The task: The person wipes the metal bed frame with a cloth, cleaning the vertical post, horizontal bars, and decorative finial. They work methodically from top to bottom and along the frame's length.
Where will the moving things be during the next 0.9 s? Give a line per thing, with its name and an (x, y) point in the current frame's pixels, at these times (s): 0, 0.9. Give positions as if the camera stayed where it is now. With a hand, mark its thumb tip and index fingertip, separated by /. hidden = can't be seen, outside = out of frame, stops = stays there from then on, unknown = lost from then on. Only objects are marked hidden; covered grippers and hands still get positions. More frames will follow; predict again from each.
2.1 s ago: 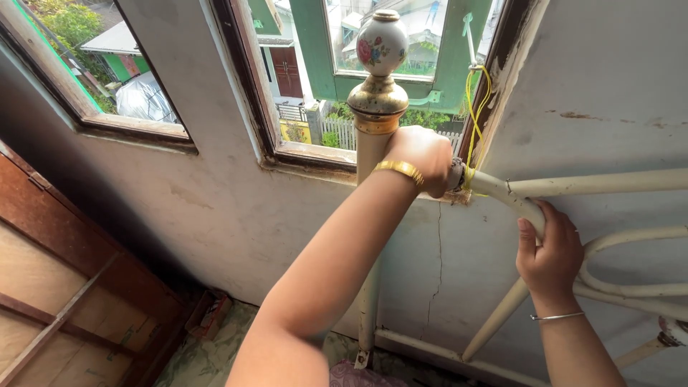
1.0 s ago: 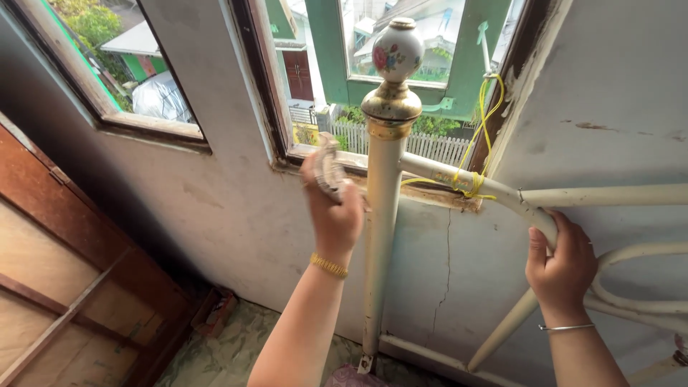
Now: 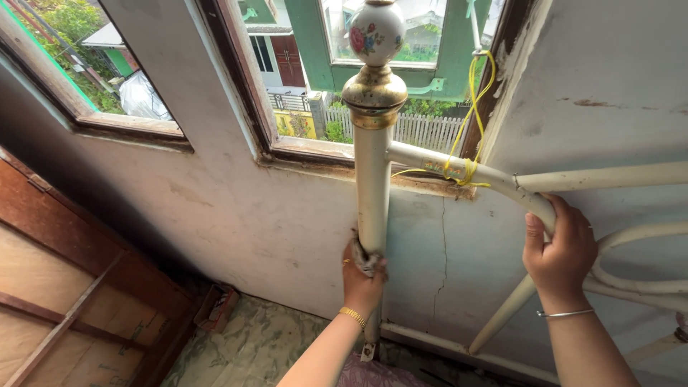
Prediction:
dirty beige cloth: (368, 260) (387, 288)
left hand: (383, 258)/(357, 233) (386, 298)/(391, 279)

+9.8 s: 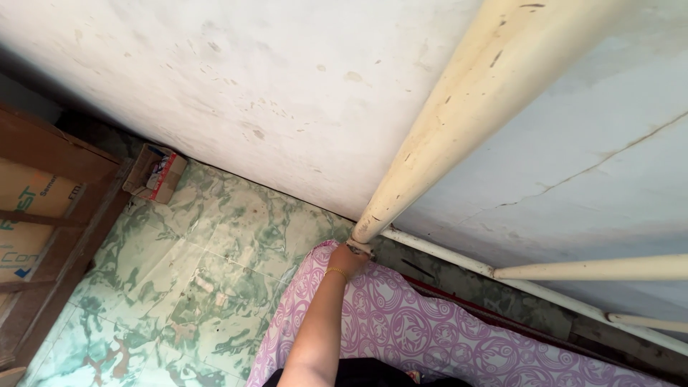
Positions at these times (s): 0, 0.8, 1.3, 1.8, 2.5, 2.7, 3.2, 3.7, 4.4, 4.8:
dirty beige cloth: (361, 249) (341, 283) outside outside hidden hidden hidden hidden hidden hidden
left hand: (372, 254)/(362, 249) (353, 295)/(349, 273) outside/(414, 368) outside (337, 325)/(336, 295) (355, 285)/(356, 256) unknown

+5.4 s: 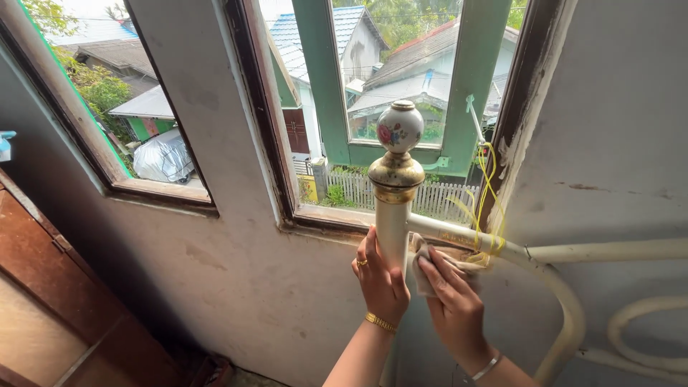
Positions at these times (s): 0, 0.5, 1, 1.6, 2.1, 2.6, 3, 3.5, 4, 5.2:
dirty beige cloth: (432, 269) (409, 258) (411, 257) (415, 270) (448, 221) (443, 234) (520, 256) (512, 258) (515, 266) (522, 253)
right hand: (427, 279)/(421, 262) (391, 273)/(398, 257) (414, 264)/(412, 244) (419, 272)/(415, 247) (459, 243)/(447, 219) (430, 237)/(434, 217) (521, 267)/(524, 235) (505, 270)/(487, 236) (497, 285)/(464, 258) (488, 253)/(463, 232)

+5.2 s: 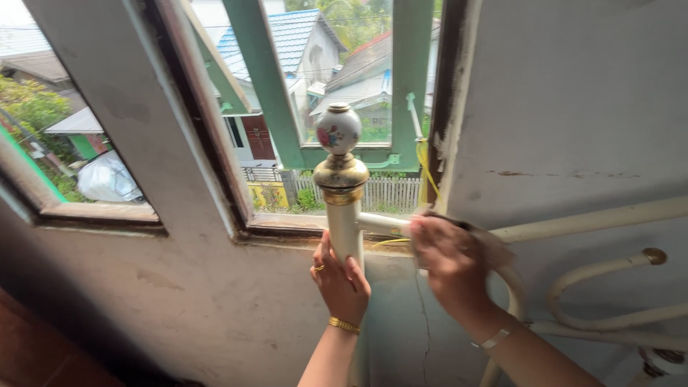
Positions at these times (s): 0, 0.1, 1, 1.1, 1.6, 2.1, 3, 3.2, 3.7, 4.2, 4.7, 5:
dirty beige cloth: (464, 239) (437, 232) (487, 244) (501, 247) (495, 252) (499, 279) (515, 274) (467, 255) (484, 248) (484, 252) (492, 254) (478, 251)
right hand: (435, 242)/(410, 225) (412, 234)/(393, 220) (471, 268)/(455, 228) (490, 276)/(464, 242) (489, 269)/(458, 241) (492, 265)/(497, 256) (504, 271)/(527, 269) (457, 263)/(445, 251) (472, 272)/(449, 262) (483, 271)/(455, 263) (485, 274)/(460, 266) (461, 266)/(443, 261)

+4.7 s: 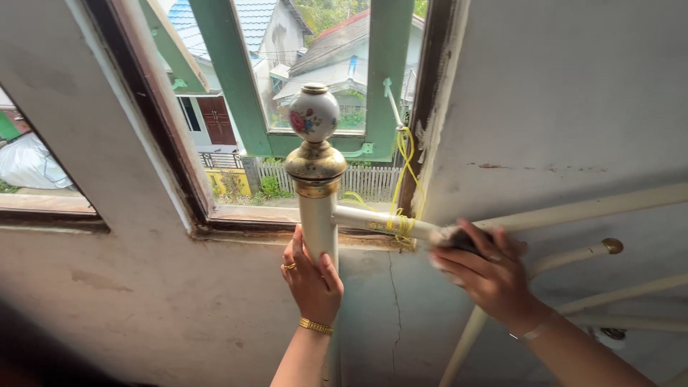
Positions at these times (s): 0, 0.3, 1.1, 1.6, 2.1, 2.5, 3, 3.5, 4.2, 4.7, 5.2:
dirty beige cloth: (467, 244) (453, 241) (462, 249) (459, 249) (466, 247) (459, 236) (443, 240) (430, 236) (516, 292) (489, 262) (448, 237)
right hand: (459, 264)/(435, 256) (436, 257)/(418, 251) (462, 269)/(443, 247) (462, 254)/(434, 252) (461, 253)/(448, 231) (443, 248)/(422, 237) (424, 251)/(406, 246) (423, 246)/(399, 239) (536, 272)/(488, 262) (478, 256)/(486, 238) (422, 249)/(419, 222)

